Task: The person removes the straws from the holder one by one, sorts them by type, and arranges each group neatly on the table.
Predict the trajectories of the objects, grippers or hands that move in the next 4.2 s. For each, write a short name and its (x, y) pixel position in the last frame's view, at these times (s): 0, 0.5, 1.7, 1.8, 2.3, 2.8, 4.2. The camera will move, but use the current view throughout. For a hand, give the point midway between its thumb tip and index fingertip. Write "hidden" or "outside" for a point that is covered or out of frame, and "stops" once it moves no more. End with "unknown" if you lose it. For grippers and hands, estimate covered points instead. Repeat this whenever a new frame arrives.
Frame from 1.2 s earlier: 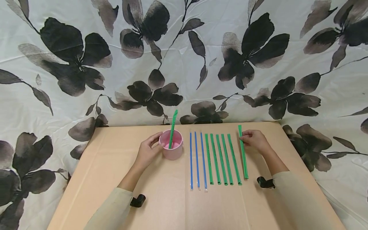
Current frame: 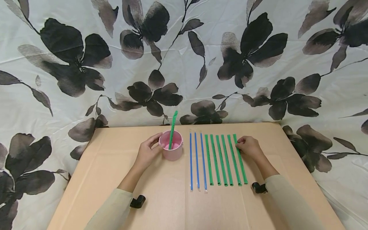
green straw: (240, 159) (241, 159) (248, 164) stops
green straw: (173, 130) (173, 130) (173, 130) (173, 130) (173, 130) (173, 130) (182, 122)
right hand: (237, 145) (237, 145) (223, 133) (218, 131) (194, 125) (177, 123) (183, 109)

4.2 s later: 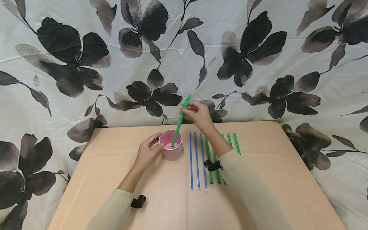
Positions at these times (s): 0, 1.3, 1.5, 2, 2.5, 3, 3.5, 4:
green straw: (181, 121) (233, 134) (238, 138) (249, 148) (247, 152) stops
right hand: (181, 108) (234, 119) (239, 122) (246, 131) (243, 137) stops

